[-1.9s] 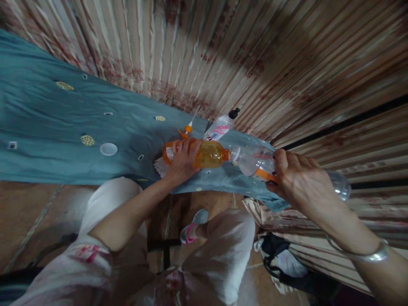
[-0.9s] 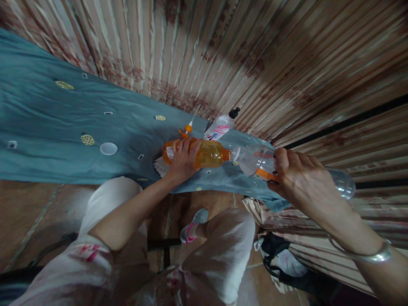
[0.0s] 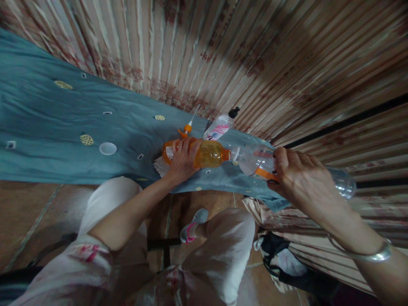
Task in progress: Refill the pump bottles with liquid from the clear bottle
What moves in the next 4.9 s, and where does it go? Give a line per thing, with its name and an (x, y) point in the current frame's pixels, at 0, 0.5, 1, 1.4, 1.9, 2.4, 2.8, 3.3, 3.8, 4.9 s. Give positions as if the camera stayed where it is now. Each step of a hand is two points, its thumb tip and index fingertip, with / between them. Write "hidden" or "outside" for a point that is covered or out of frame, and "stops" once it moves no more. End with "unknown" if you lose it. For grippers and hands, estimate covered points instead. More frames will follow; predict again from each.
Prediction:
right hand: (272, 176)/(277, 161) (273, 174)/(278, 160) (274, 174)/(278, 160) (275, 175)/(279, 161) (274, 175)/(279, 159) (278, 172)/(279, 158) stops

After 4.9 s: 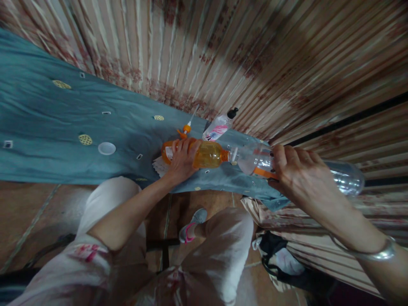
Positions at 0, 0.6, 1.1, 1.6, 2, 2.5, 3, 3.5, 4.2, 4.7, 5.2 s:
large clear plastic bottle with orange label: (292, 166) (293, 165) (294, 165) (295, 165) (296, 164) (297, 164) (297, 163) (298, 162) (300, 161) stops
right hand: (277, 169)/(277, 156) (276, 169)/(276, 156) (277, 168)/(277, 157) (278, 167)/(278, 156) (276, 168)/(278, 157) (278, 167)/(278, 155) (279, 167)/(278, 154) (278, 166)/(278, 153) (277, 166)/(278, 151) (278, 161)/(280, 151) (278, 162)/(280, 151)

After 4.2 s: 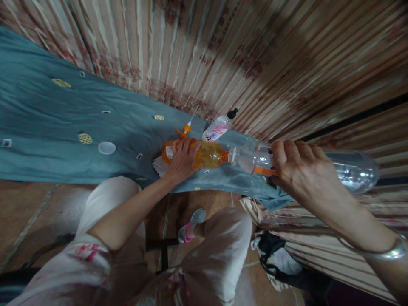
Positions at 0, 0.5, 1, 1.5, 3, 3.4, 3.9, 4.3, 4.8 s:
large clear plastic bottle with orange label: (298, 162) (299, 162) (300, 161) (302, 160) (304, 159) (305, 159) (306, 158) stops
right hand: (276, 167)/(277, 152) (278, 161)/(279, 151) (278, 163)/(279, 151) (279, 163)/(278, 149) (282, 155)/(280, 148) (282, 154)/(280, 148) (283, 155)/(279, 147) (283, 155)/(279, 146) (283, 151)/(278, 144)

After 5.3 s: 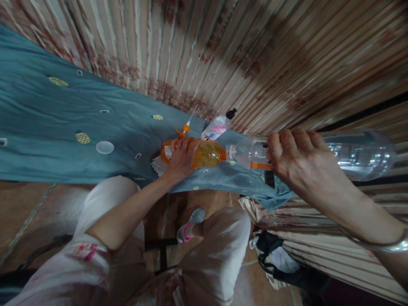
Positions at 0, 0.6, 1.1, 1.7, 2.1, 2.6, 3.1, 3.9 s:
large clear plastic bottle with orange label: (305, 154) (305, 153) (307, 149) (308, 147) (308, 145) (312, 141) (314, 139) (278, 155)
left hand: (200, 161)/(199, 141) (200, 161)/(198, 140) (199, 161)/(199, 139) (199, 160)/(198, 139) (199, 161)/(198, 139) (198, 161)/(198, 138) (196, 160)/(198, 138) (193, 158)/(192, 134)
right hand: (280, 151)/(276, 143) (279, 149)/(275, 144) (279, 145)/(276, 143) (280, 145)/(275, 139) (279, 142)/(274, 138) (278, 141)/(267, 138) (276, 140)/(270, 136) (261, 162)/(264, 147)

